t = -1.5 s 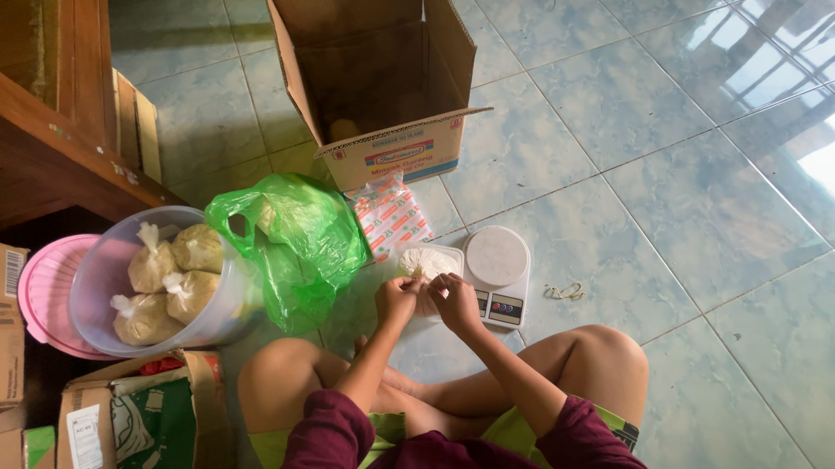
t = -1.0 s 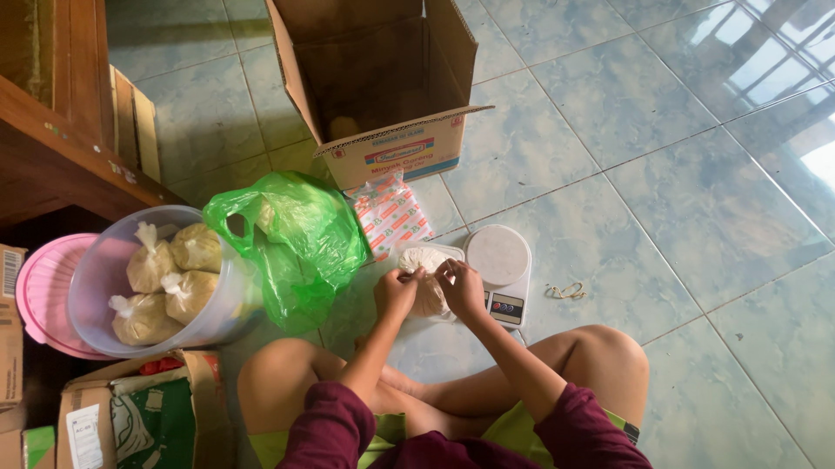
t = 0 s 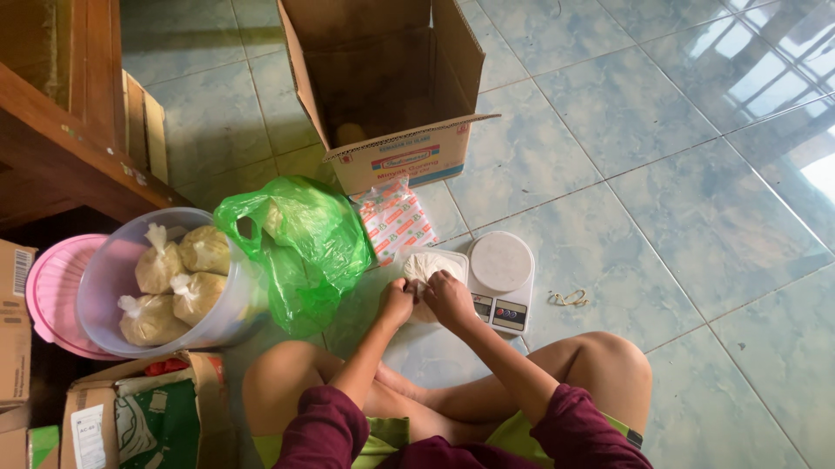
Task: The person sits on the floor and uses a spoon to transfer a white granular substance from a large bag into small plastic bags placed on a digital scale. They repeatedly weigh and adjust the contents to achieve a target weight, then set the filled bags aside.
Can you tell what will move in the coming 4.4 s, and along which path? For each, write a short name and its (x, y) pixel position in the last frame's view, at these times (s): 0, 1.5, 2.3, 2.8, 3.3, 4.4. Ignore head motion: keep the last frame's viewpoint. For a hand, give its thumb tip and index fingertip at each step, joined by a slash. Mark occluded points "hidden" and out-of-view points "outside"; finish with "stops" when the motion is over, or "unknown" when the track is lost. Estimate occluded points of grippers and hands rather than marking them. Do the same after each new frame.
left hand: (417, 278)/(417, 292) (421, 287)/(415, 282) (419, 294)/(415, 292) (422, 285)/(418, 282) (418, 287)/(416, 282) (409, 279)/(409, 271)
right hand: (426, 289)/(432, 288) (429, 284)/(436, 285) (429, 291)/(436, 284) (431, 283)/(438, 283) (441, 280)/(446, 280) (430, 285)/(423, 273)

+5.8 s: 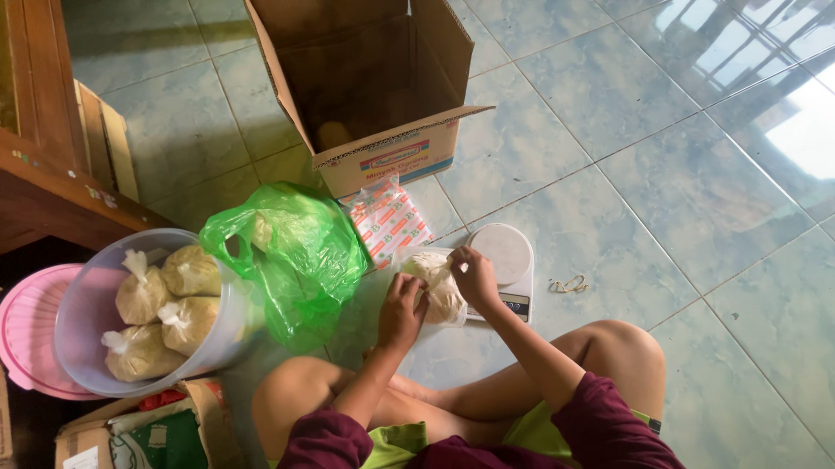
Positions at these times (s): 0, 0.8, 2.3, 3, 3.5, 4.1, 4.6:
metal spoon: hidden (461, 319) (472, 325) (487, 340) (464, 274) (484, 270) hidden
left hand: (427, 294)/(424, 287) (428, 300)/(425, 294) (436, 277)/(429, 280) (403, 244)/(401, 250) (422, 264)/(403, 245) (398, 270)/(408, 243) (425, 282)/(414, 247)
right hand: (454, 263)/(452, 257) (440, 275)/(443, 286) (458, 285)/(460, 295) (475, 305)/(474, 311) (439, 273)/(463, 280) (472, 270)/(477, 274) (450, 271)/(465, 249)

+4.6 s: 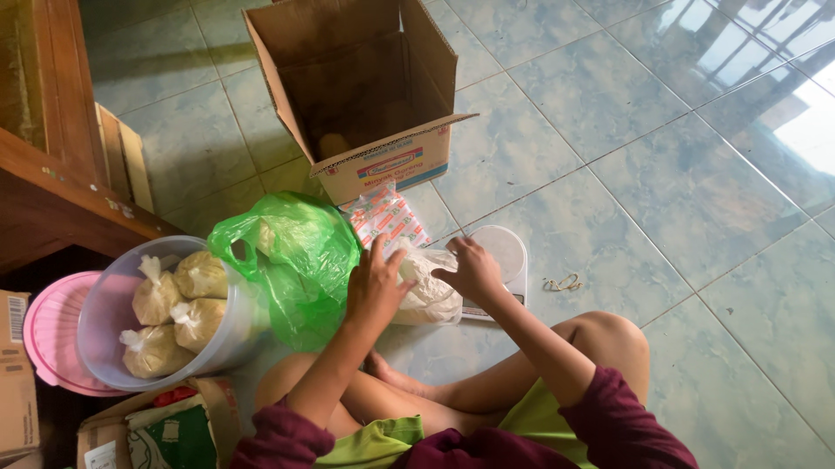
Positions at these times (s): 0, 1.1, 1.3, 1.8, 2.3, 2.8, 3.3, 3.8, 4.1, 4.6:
metal spoon: hidden (531, 249) (541, 263) (533, 277) (532, 284) (528, 284) (527, 285) (526, 285) (527, 287) (537, 285)
small clear plastic bag: hidden hidden hidden hidden hidden hidden hidden hidden (373, 192) (379, 165)
left hand: (412, 284)/(400, 250) (383, 196)/(379, 186) (386, 202)/(381, 199) (384, 202)/(382, 205) (381, 203)/(383, 208) (384, 208)/(380, 203) (378, 212)/(376, 205) (375, 211)/(375, 213) (373, 196)/(370, 192) (373, 160)/(371, 157)
right hand: (438, 273)/(452, 251) (510, 239)/(517, 250) (522, 254)/(527, 264) (517, 267)/(522, 271) (519, 275)/(522, 278) (515, 274)/(519, 278) (514, 276)/(517, 281) (511, 276)/(515, 280) (514, 277)/(518, 282) (524, 273)/(528, 277)

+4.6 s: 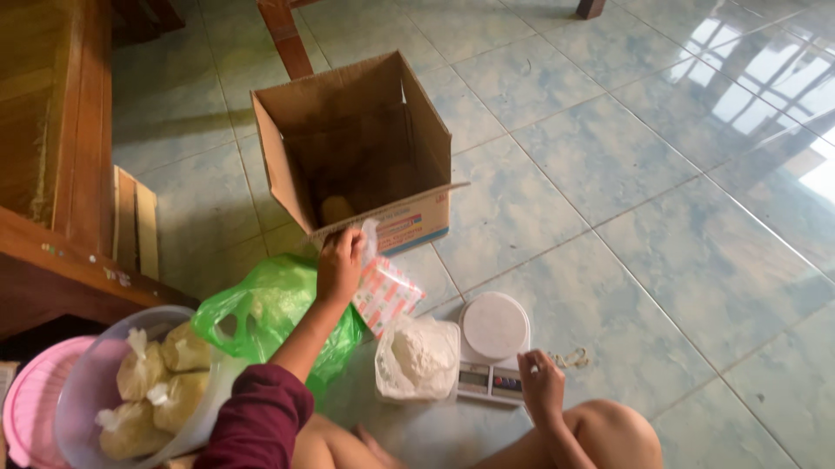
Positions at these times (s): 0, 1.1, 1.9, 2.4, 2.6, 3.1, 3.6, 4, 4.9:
metal spoon: (535, 369) (461, 378) (545, 411) (550, 418) (543, 421) (543, 463) outside outside (474, 442)
small clear plastic bag: (367, 244) (396, 379) outside (497, 427) (478, 427) (494, 432) (484, 424) (453, 466) (412, 461)
left hand: (361, 239)/(358, 236) (397, 326)/(388, 307) (512, 454)/(502, 401) (504, 440)/(470, 404) (457, 416)/(422, 398) (483, 425)/(484, 423) outside (413, 439)/(415, 445) (385, 446)/(390, 442)
right hand: (521, 354)/(525, 359) (432, 390)/(416, 322) (499, 414)/(507, 422) (518, 410)/(520, 420) (510, 415)/(517, 426) (511, 425)/(526, 449) (512, 432)/(518, 438) (477, 465)/(477, 464) (458, 388)/(444, 370)

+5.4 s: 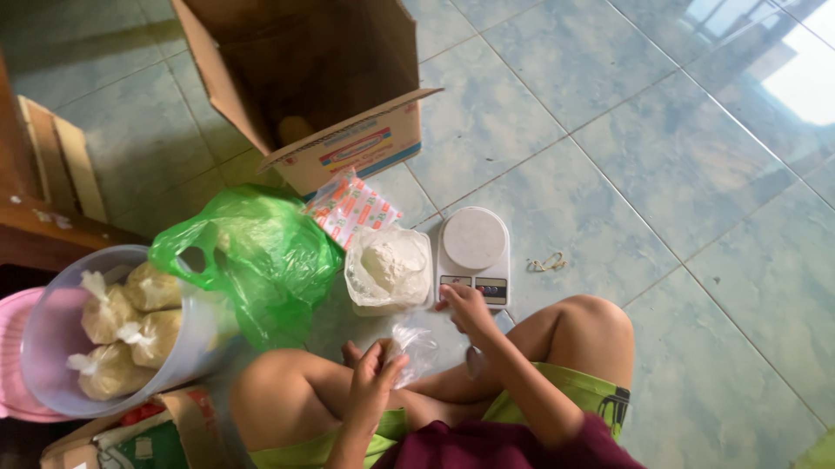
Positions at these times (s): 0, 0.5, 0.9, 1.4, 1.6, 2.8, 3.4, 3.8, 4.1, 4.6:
metal spoon: (471, 344) (478, 380) (476, 369) (477, 365) (485, 358) (528, 337) (551, 312) (556, 267) (538, 244) (539, 208)
small clear plastic bag: (416, 347) (438, 329) (447, 329) (443, 327) (456, 329) (453, 314) (467, 301) (480, 272) (473, 239) (474, 236)
left hand: (405, 357)/(407, 349) (407, 328)/(414, 318) (445, 338)/(432, 320) (449, 336)/(422, 323) (430, 334)/(423, 327) (440, 323)/(424, 312) (450, 303)/(453, 302) (463, 273)/(470, 261) (457, 249)/(464, 231) (469, 246)/(464, 237)
right hand: (447, 290)/(439, 293) (476, 315)/(468, 317) (470, 310)/(468, 315) (455, 327)/(456, 329) (469, 329)/(481, 311) (451, 351)/(446, 308) (475, 329)/(466, 280) (483, 285)/(485, 260) (486, 255)/(474, 241) (520, 209)/(523, 196)

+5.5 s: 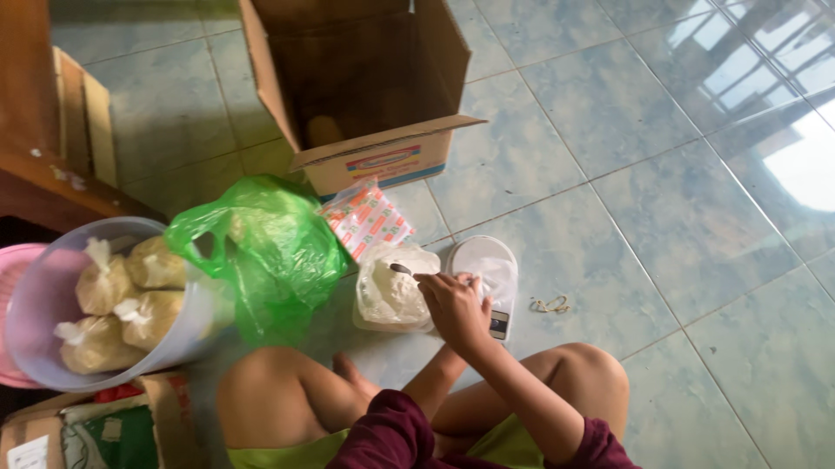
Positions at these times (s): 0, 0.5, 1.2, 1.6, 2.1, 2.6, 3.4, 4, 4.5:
metal spoon: (417, 275) (422, 277) (428, 274) (433, 269) (503, 264) (522, 272) (506, 264) (494, 261) (502, 280)
small clear plastic bag: (492, 280) (501, 311) (478, 277) (474, 283) (490, 278) (490, 275) (490, 269) stops
left hand: (488, 298)/(473, 275) (486, 308)/(473, 285) (476, 291)/(472, 272) (471, 300)/(469, 278) (474, 288)/(467, 269) (475, 285)/(469, 263) (472, 280)/(474, 257) (467, 270)/(477, 249) (469, 267)/(473, 245)
right hand: (426, 289)/(424, 274) (437, 268)/(430, 268) (467, 263)/(458, 263) (483, 258)/(473, 257) (551, 260)/(537, 258) (556, 268)/(546, 267) (513, 269)/(510, 265) (501, 271)/(496, 265) (509, 283)/(503, 281)

